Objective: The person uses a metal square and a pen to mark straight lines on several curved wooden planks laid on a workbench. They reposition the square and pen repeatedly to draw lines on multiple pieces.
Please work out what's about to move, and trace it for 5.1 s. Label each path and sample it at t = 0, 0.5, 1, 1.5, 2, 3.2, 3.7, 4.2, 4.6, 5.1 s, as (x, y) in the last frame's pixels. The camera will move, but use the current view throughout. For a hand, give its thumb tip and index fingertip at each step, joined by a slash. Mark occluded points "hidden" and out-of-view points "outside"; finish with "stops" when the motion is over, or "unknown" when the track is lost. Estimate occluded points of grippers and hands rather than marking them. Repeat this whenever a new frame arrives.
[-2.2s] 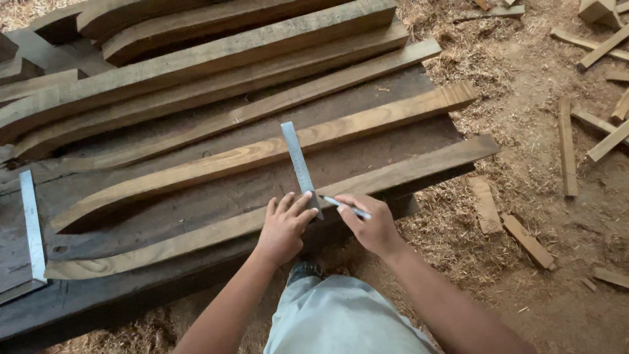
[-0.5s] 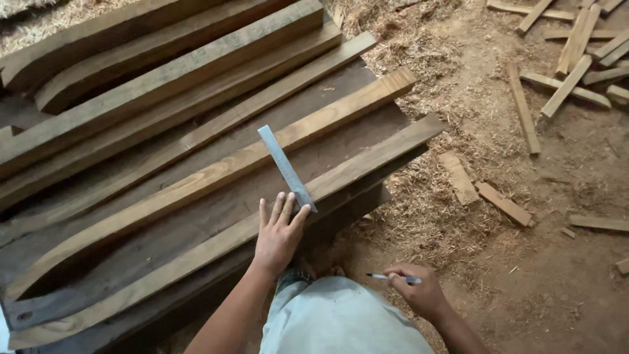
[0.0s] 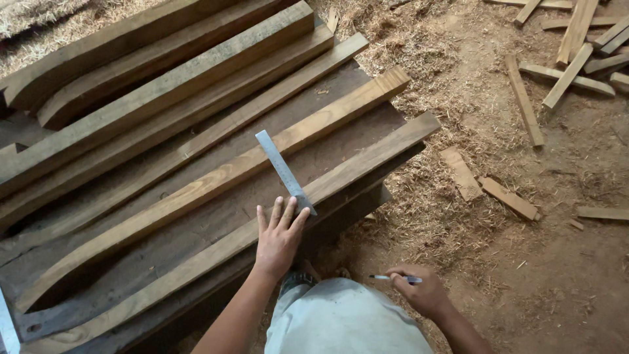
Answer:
metal try square with black handle: (287, 177) (287, 177) (286, 177) (286, 177) (283, 179) (282, 175) (340, 186) (252, 176) (244, 177) (251, 170)
white ballpoint pen: (397, 278) (394, 277) (391, 278) (384, 275) (332, 208) (384, 253) (380, 241) (377, 229) (374, 220) (312, 162)
left hand: (299, 231)/(307, 209) (298, 230)/(307, 208) (299, 230)/(306, 209) (299, 230)/(306, 209) (296, 237)/(306, 215) (291, 236)/(302, 210) (281, 204)/(278, 179) (214, 163)/(219, 159) (224, 168)/(227, 156) (234, 182)/(235, 165)
right hand: (394, 278)/(388, 277) (392, 277)/(387, 277) (388, 277)/(383, 276) (380, 274)/(374, 272) (331, 210)/(326, 203) (383, 252)/(381, 249) unknown

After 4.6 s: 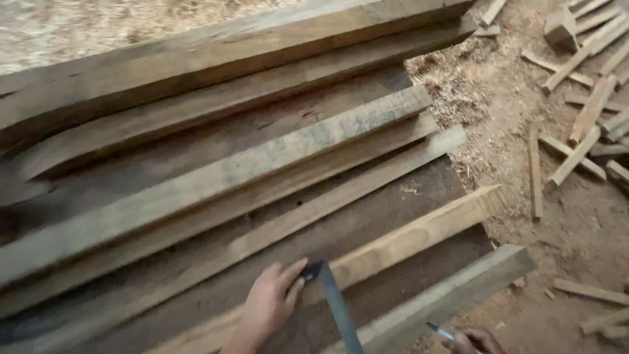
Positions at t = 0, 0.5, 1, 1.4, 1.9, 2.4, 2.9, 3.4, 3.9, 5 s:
metal try square with black handle: (335, 300) (325, 266) (315, 263) (312, 258) (311, 262) (309, 260) (313, 265) (342, 261) (350, 261) (351, 258)
white ballpoint pen: (447, 335) (414, 285) (392, 279) (373, 276) (346, 274) (347, 290) (359, 249) (416, 277) (406, 269) (391, 276)
left hand: (300, 275)/(302, 253) (298, 278)/(298, 252) (287, 278)/(290, 253) (286, 274)/(290, 247) (288, 275)/(290, 250) (287, 270)/(287, 246) (288, 271)/(287, 248) (316, 262)/(315, 239) (322, 265)/(319, 239) (320, 259)/(316, 235)
right hand: (454, 315)/(449, 307) (398, 280)/(394, 271) (385, 276)/(382, 267) (364, 273)/(360, 265) (334, 270)/(333, 259) (332, 283)/(333, 278) (339, 247)/(336, 241) (396, 266)/(392, 259) (386, 259)/(382, 252) (370, 263)/(367, 254)

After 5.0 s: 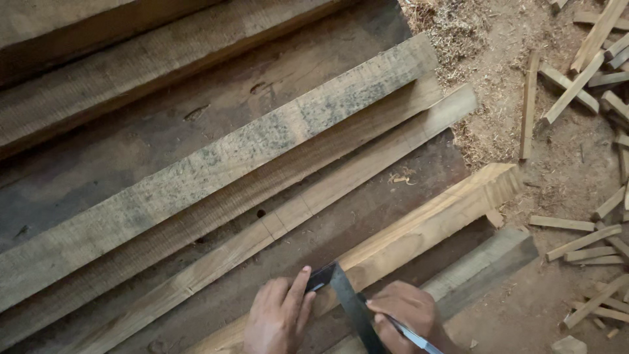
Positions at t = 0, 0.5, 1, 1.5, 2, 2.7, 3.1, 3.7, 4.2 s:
metal try square with black handle: (351, 300) (350, 309) (300, 272) outside outside outside stops
white ballpoint pen: (405, 330) (381, 267) outside outside outside outside outside outside outside
curved wooden plank with knotted end: (472, 275) (472, 275) (472, 275) (472, 275) outside outside outside outside outside
left hand: (312, 298)/(305, 269) (308, 301)/(301, 274) (265, 316)/(254, 304) outside outside outside outside outside outside
right hand: (377, 310)/(372, 300) (354, 264)/(349, 260) outside outside outside outside outside outside outside

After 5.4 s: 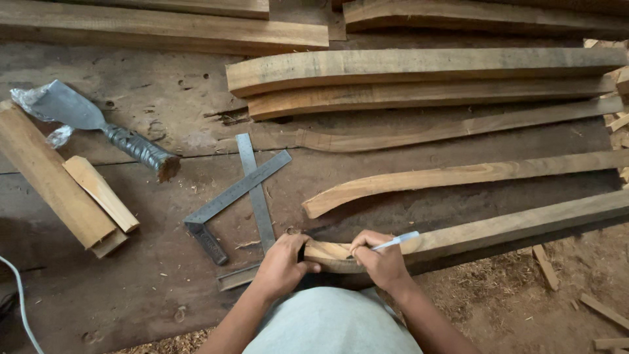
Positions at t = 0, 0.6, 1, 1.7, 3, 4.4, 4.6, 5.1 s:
white ballpoint pen: (385, 245) (352, 237) (351, 237) (351, 238) (361, 276) (357, 269) (357, 270) (364, 276)
curved wooden plank with knotted end: (521, 225) (505, 228) (500, 224) (502, 226) (463, 227) (447, 244) stops
right hand: (358, 247)/(354, 252) (324, 244)/(324, 246) (324, 245)/(323, 248) (324, 246)/(324, 249) (337, 261)/(342, 257) (336, 256)/(340, 253) (335, 258)/(340, 254) (343, 266)/(348, 259)

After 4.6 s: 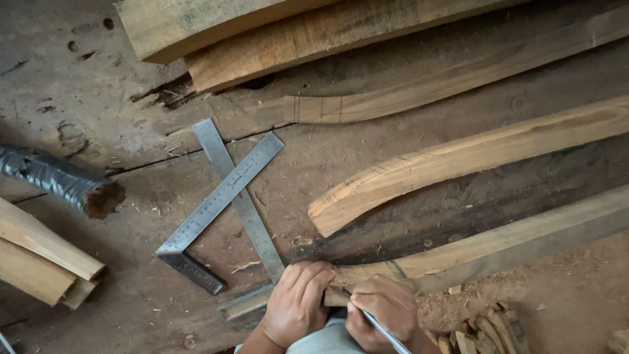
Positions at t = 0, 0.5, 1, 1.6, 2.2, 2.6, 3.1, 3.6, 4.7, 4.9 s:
white ballpoint pen: (378, 325) (390, 326) (416, 330) (420, 330) (442, 336) (472, 314) (496, 225) (412, 125) (401, 124) (399, 125)
curved wooden plank with knotted end: (531, 236) (535, 231) (553, 227) (555, 221) (560, 216) (608, 198) stops
curved golden-brown wooden plank: (531, 136) (531, 136) (531, 136) (531, 136) (531, 136) (531, 136) outside outside outside outside
left hand: (323, 295)/(330, 270) (322, 297)/(329, 270) (323, 297)/(328, 272) (320, 297)/(328, 272) (323, 302)/(330, 274) (325, 255)/(293, 212) (330, 206)/(310, 198) (331, 209)/(313, 194) (334, 207)/(315, 189) (335, 207)/(317, 190)
right hand: (348, 300)/(354, 298) (360, 304)/(366, 300) (392, 304)/(396, 303) (392, 303)/(396, 302) (395, 301)/(401, 298) (419, 289)/(419, 281) (434, 229)/(431, 218) (379, 154)/(378, 159) (371, 152)/(372, 159) (371, 153)/(372, 160)

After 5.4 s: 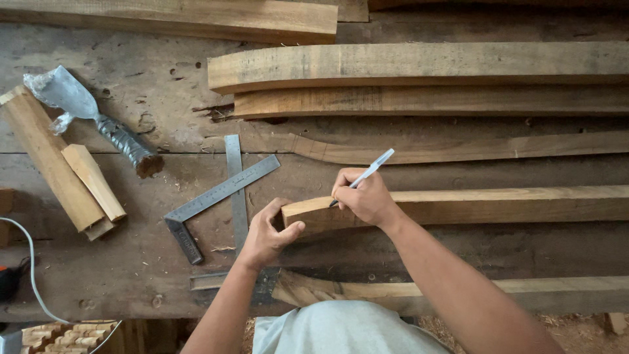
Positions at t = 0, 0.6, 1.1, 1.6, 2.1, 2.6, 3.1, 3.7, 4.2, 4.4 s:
white ballpoint pen: (363, 177) (361, 178) (348, 183) (336, 184) (335, 186) (337, 185) (337, 187) (386, 239) (357, 222) (350, 216)
curved golden-brown wooden plank: (521, 205) (523, 205) (519, 208) (514, 208) (516, 207) (518, 207) (520, 207) (529, 204) (502, 199) (496, 202)
left hand: (302, 225)/(294, 211) (302, 226)/(294, 212) (303, 230)/(296, 211) (304, 231)/(296, 211) (304, 233)/(297, 214) (304, 233)/(297, 214) (304, 233)/(298, 213) (296, 240)/(295, 209) stops
right hand: (338, 191)/(337, 197) (337, 192)/(338, 199) (321, 199)/(319, 202) (311, 202)/(310, 207) (310, 202)/(308, 208) (311, 204)/(310, 209) (313, 203)/(311, 209) (350, 225)/(351, 219) (334, 208)/(339, 206) (333, 205)/(338, 208)

